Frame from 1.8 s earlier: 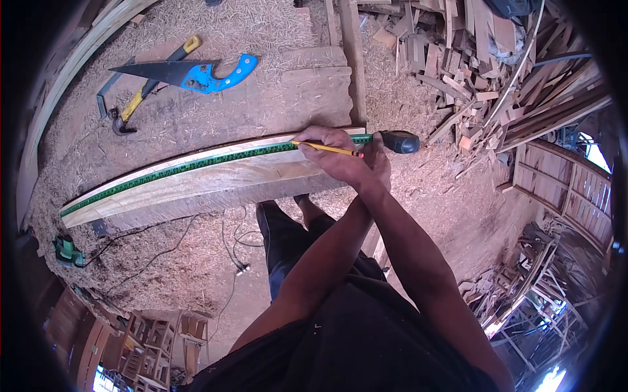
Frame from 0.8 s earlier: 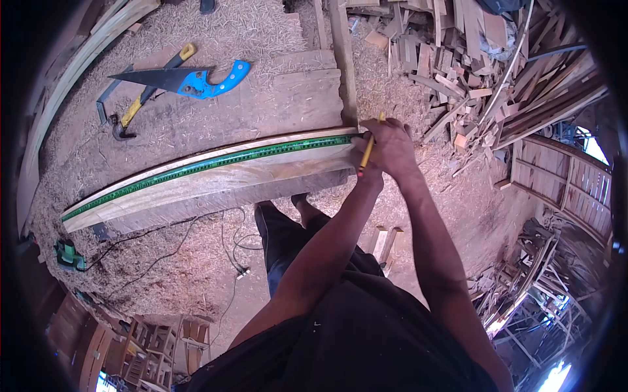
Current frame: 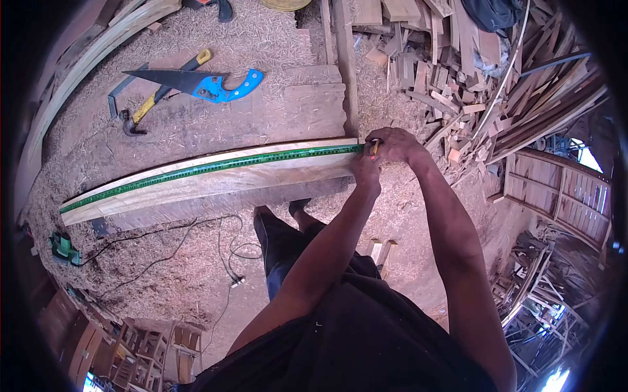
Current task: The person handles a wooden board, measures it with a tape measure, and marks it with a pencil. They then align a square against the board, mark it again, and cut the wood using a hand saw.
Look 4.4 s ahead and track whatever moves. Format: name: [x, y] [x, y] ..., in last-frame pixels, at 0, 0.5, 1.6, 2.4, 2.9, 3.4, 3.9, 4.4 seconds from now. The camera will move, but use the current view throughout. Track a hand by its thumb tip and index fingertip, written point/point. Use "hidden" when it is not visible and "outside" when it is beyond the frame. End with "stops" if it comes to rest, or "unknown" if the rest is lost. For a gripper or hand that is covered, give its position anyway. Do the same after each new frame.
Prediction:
black tape measure with green tape: [381, 147] [386, 150] [375, 184] [374, 189] [379, 178] [375, 173] [333, 182] [336, 195]
yellow pencil: [376, 148] [390, 157] [387, 189] [382, 195] [381, 186] [376, 181] [337, 184] [330, 170]
left hand: [367, 141]/[376, 147] [328, 153]/[345, 162] [138, 216]/[139, 206] [135, 218]/[137, 207] [168, 200]/[174, 196] [279, 178]/[288, 180] [302, 175]/[315, 176] [302, 176]/[315, 173]
right hand: [372, 152]/[370, 141] [380, 154]/[378, 148] [381, 186]/[375, 180] [378, 191]/[372, 182] [377, 180]/[371, 175] [374, 178]/[368, 170] [333, 188]/[335, 171] [310, 169]/[307, 163]

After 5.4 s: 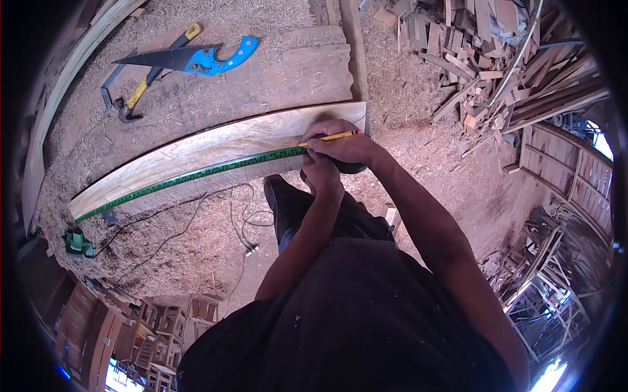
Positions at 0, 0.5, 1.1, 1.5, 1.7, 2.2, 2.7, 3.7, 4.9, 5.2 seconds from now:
black tape measure with green tape: [347, 164] [349, 163] [348, 163] [339, 157] [335, 173] [305, 178] [228, 73] [228, 22] stops
yellow pencil: [330, 138] [329, 137] [326, 136] [354, 171] [352, 179] [319, 181] [226, 81] [374, 173] [315, 153] [315, 153]
metal try square: [112, 77] [112, 77] [112, 77] [112, 77] [112, 77] [112, 77] [112, 77] [104, 108] [284, 131] [284, 130]
left hand: [308, 143]/[316, 138] [308, 144]/[317, 138] [309, 144]/[319, 139] [311, 146]/[322, 140] [310, 171]/[319, 169] [97, 192]/[100, 183] [177, 62]/[199, 66] [94, 129]/[92, 131] [277, 169]/[287, 128] [275, 168]/[288, 127]
right hand: [310, 145]/[305, 142] [310, 146]/[305, 141] [305, 146]/[303, 140] [339, 177]/[340, 146] [336, 195]/[331, 162] [293, 195]/[291, 174] [202, 81]/[209, 68] [352, 131]/[341, 130] [296, 156]/[295, 155] [297, 156]/[294, 156]

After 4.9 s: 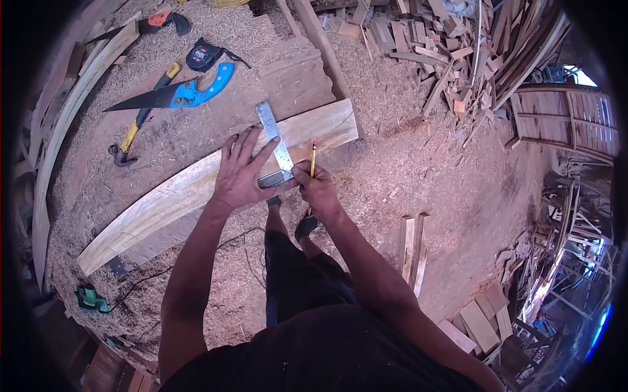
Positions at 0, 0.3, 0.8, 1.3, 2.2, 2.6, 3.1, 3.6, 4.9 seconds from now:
long pale wooden board: [212, 178] [212, 178] [212, 178] [212, 178] [212, 178] [212, 178] [212, 178] [212, 178] [228, 164]
yellow pencil: [313, 163] [312, 162] [313, 160] [313, 160] [301, 156] [302, 147] [328, 153] hidden hidden
metal try square: [276, 147] [276, 146] [277, 146] [277, 145] [277, 144] [278, 145] [274, 141] [114, 87] [121, 85]
left hand: [276, 186]/[276, 138] [275, 185]/[277, 137] [276, 187]/[279, 137] [274, 186]/[279, 137] [280, 185]/[280, 138] [280, 186]/[279, 138] [274, 182]/[273, 151] [102, 104]/[108, 107] [163, 193]/[142, 149]
right hand: [294, 169]/[293, 169] [294, 169]/[292, 170] [295, 169]/[294, 171] [296, 170]/[294, 172] [297, 161]/[295, 144] [299, 151]/[296, 133] [354, 178]/[327, 150] unknown

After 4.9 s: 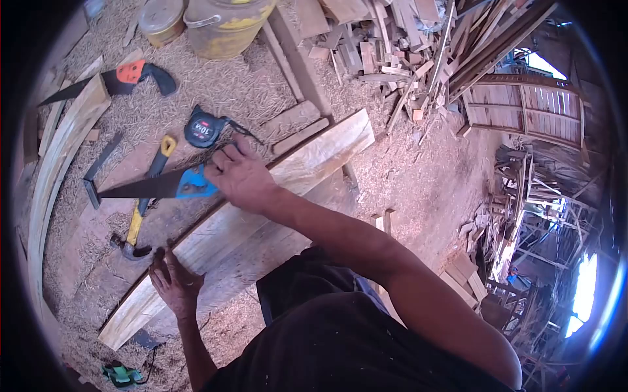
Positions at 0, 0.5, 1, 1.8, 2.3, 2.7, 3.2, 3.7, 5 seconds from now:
long pale wooden board: [232, 220] [242, 189] [256, 184] [253, 191] stops
hand saw with blue handle: [177, 184] [405, 203] [391, 161] [389, 156] [389, 151] [389, 154] [365, 136] [356, 119] [398, 172]
left hand: [195, 276]/[165, 246] [210, 257]/[181, 223] [323, 116]/[300, 114] [330, 121]/[305, 113] [332, 121]/[308, 113] [332, 124]/[308, 117] [332, 121]/[312, 117] [325, 118]/[312, 118] [324, 119]/[312, 119]
right hand: [223, 184]/[215, 172] [440, 238]/[431, 219] [406, 185]/[401, 168] [412, 181]/[400, 170] [414, 179]/[403, 172] [412, 180]/[400, 174] [384, 153]/[374, 147] [376, 141]/[367, 143] [418, 198]/[409, 193]

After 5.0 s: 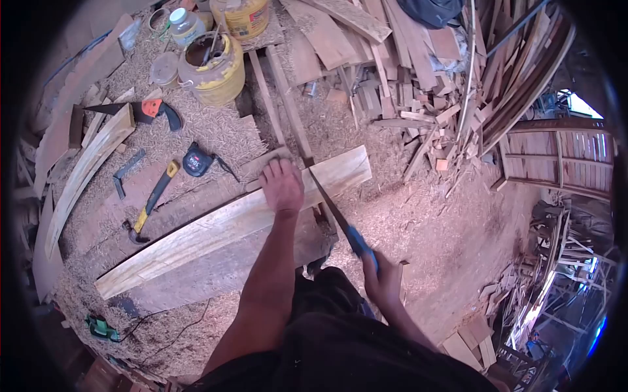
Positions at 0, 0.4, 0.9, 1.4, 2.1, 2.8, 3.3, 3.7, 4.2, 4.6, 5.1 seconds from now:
hand saw with blue handle: [344, 225] [348, 233] [347, 230] [346, 227] [333, 206] [317, 179] [309, 165] [312, 169] [313, 174] [345, 231] [346, 236]
right hand: [363, 255]/[363, 249] [370, 268]/[370, 260] [369, 263]/[367, 255] [364, 259]/[366, 252] [351, 233]/[352, 226] [337, 210]/[338, 209] [321, 185]/[322, 190] [326, 188]/[327, 192] [329, 199]/[329, 198] [364, 260]/[362, 253] [366, 269]/[366, 258]

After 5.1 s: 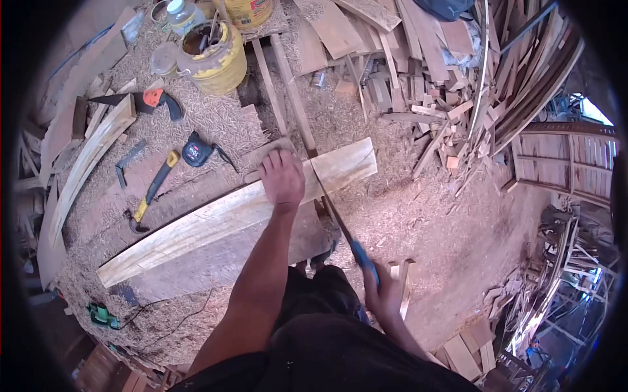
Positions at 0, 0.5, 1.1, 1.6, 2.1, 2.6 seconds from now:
hand saw with blue handle: [346, 233] [349, 236] [316, 171] [319, 177] [322, 184] [324, 189]
right hand: [365, 269]/[366, 257] [369, 271]/[369, 263] [330, 198]/[331, 193] [333, 202]/[335, 200] [336, 213]/[339, 211] [339, 217]/[340, 211]

